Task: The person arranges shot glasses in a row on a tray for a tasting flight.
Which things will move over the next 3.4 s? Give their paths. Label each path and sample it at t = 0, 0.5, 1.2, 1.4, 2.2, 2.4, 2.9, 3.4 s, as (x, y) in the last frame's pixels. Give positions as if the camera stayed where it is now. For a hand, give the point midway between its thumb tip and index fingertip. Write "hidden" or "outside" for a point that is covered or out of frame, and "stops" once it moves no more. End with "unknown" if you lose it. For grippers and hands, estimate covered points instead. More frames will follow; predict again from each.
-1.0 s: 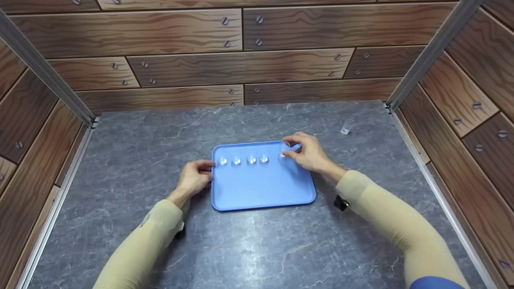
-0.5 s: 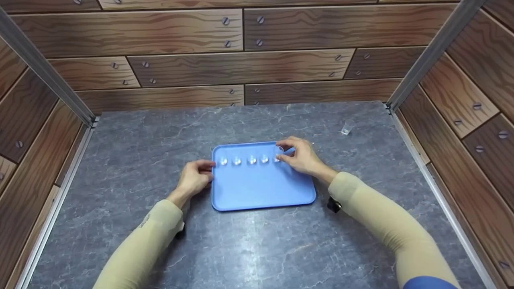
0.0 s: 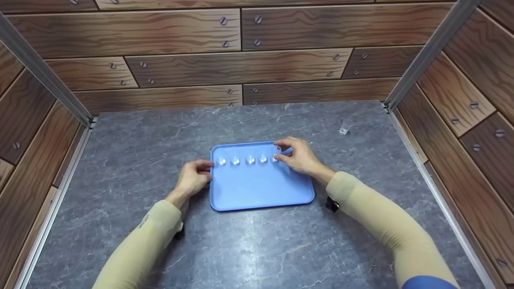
clear shot glass: (345, 127) (345, 127) (345, 127) (345, 127) (346, 129) (346, 129) (329, 135) (303, 144)
right hand: (282, 155) (301, 147) (346, 129) (349, 128) (353, 128) (353, 129) (336, 134) (311, 144)

